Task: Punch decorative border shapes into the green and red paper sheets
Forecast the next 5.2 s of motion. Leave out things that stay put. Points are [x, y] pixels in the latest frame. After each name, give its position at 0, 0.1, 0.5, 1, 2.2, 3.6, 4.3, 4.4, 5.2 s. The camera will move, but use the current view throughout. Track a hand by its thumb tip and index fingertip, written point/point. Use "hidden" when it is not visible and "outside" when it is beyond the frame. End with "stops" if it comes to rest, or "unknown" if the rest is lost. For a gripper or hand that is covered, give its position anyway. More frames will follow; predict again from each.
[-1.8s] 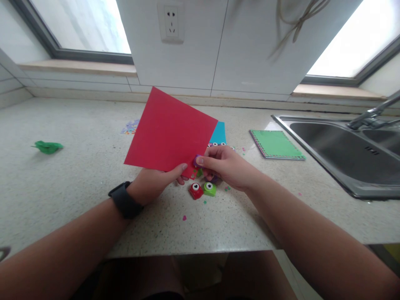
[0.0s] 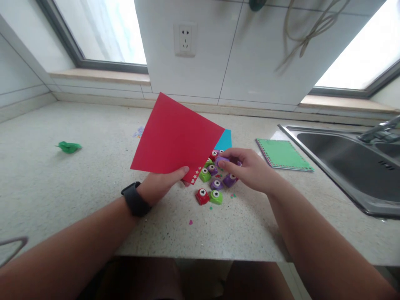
red paper sheet: hidden hidden [180, 141] [195, 151] [211, 130] [201, 138] [188, 143] [190, 146] [178, 136]
purple craft punch: [221, 163] [222, 165] [222, 173] [219, 176] stops
red craft punch: hidden hidden hidden hidden hidden hidden [230, 162] [231, 162] [242, 139]
right hand: [217, 162]/[217, 164] [218, 165]/[218, 165] [218, 173]/[217, 173] [226, 149]/[218, 156] [227, 144]/[224, 143] [223, 150]/[220, 149] [229, 159]/[228, 161] [228, 162]/[227, 163] [241, 143]/[247, 135]

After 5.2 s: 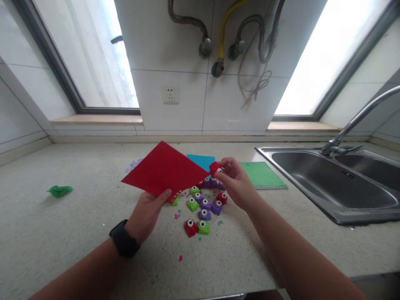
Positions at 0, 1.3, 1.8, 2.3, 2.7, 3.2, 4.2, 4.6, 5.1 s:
red paper sheet: [165, 172] [162, 172] [166, 174] [173, 170] [174, 170] [173, 174] stops
red craft punch: [216, 170] [212, 181] [209, 182] [204, 182] [196, 187] [191, 193] [188, 198] stops
left hand: [172, 188]/[173, 182] [173, 188]/[169, 184] [174, 190]/[173, 189] [174, 190]/[176, 187] [177, 191]/[178, 194] [180, 195]/[175, 210] stops
right hand: [215, 173]/[220, 166] [205, 190]/[212, 176] [203, 191]/[209, 177] [201, 182]/[200, 179] [194, 188]/[194, 188] [189, 192]/[192, 196] [185, 196]/[188, 201] stops

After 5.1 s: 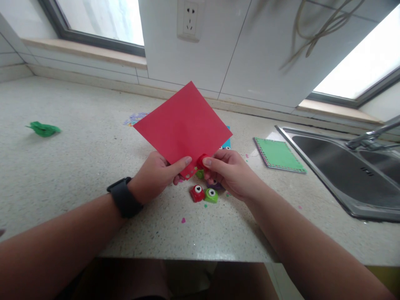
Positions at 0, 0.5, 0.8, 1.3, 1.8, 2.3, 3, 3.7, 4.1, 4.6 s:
red paper sheet: [184, 129] [183, 129] [183, 129] [183, 128] [183, 129] [183, 132] [196, 144] stops
red craft punch: [203, 162] [203, 162] [203, 162] [204, 164] [210, 159] [240, 140] [245, 144] [240, 151] stops
left hand: [192, 158]/[184, 172] [191, 159]/[185, 171] [191, 159]/[184, 171] [192, 161]/[185, 169] [191, 159]/[183, 169] [185, 159]/[191, 162] [183, 163]/[190, 167] [185, 164]/[192, 170] [185, 165]/[193, 167] [184, 164]/[190, 171]
right hand: [200, 160]/[202, 167] [199, 160]/[203, 167] [200, 160]/[202, 167] [200, 163]/[201, 166] [209, 158]/[208, 162] [241, 135]/[236, 139] [242, 141]/[242, 143] [236, 147]/[236, 153] [234, 147]/[237, 151] [237, 143]/[239, 148]

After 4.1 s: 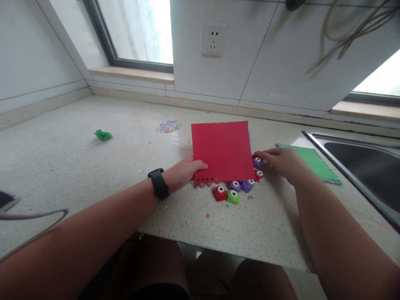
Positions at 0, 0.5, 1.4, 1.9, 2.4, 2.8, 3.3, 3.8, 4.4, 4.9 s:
left hand: [210, 167]/[216, 170] [209, 167]/[213, 174] [209, 167]/[213, 175] [209, 167]/[212, 175] [209, 167]/[212, 175] [208, 167]/[210, 175] [209, 167]/[212, 172] [209, 167]/[212, 173] [210, 168]/[213, 175] [215, 166]/[213, 178]
right hand: [255, 153]/[258, 158] [258, 150]/[260, 154] [261, 149]/[260, 157] [261, 151]/[258, 155] [261, 149]/[258, 153] [252, 148]/[250, 159] [245, 155]/[252, 166] [246, 155]/[252, 166] [247, 153]/[248, 163] [254, 146]/[250, 153]

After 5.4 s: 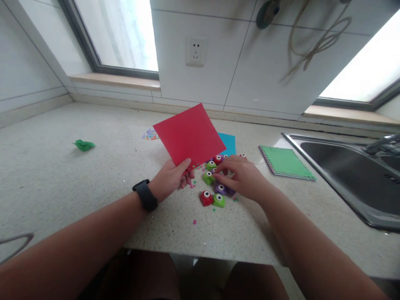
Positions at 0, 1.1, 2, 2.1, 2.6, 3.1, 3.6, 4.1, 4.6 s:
red paper sheet: [189, 137] [174, 134] [188, 138] [190, 139] stops
green craft punch: [209, 178] [251, 143] [229, 156] [224, 158] [214, 164] [212, 166] [210, 168] stops
left hand: [191, 159]/[192, 173] [192, 158]/[195, 171] [196, 162]/[197, 179] [197, 163]/[197, 180] [199, 166]/[200, 179] [198, 166]/[198, 182] [199, 167]/[198, 181] [200, 168]/[199, 181] [202, 168]/[200, 180]
right hand: [214, 176]/[218, 176] [242, 153]/[247, 141] [225, 158]/[221, 154] [221, 159]/[217, 156] [212, 163]/[209, 165] [209, 164]/[209, 168] [207, 165]/[207, 169] stops

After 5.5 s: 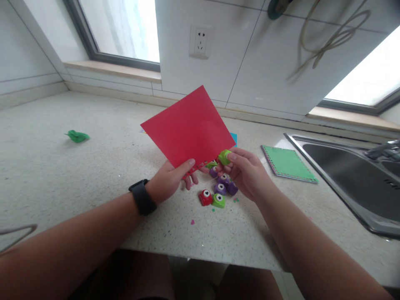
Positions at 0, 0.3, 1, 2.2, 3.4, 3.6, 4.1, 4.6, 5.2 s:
red paper sheet: [189, 132] [188, 131] [184, 131] [185, 128] [183, 131] stops
green craft punch: [225, 157] [232, 153] [215, 170] [205, 183] stops
left hand: [196, 159]/[203, 167] [194, 156]/[201, 157] [192, 153]/[199, 151] [190, 154]/[193, 153] [190, 153]/[189, 156] [191, 153]/[187, 158] [191, 153]/[185, 159] [192, 154]/[186, 160] [193, 154]/[187, 162]
right hand: [225, 154]/[223, 159] [232, 149]/[229, 153] [213, 173]/[214, 162] [235, 154]/[231, 155] [244, 149]/[242, 151] [243, 150]/[240, 152] [246, 150]/[243, 151] [236, 158]/[232, 156] [228, 164]/[227, 160]

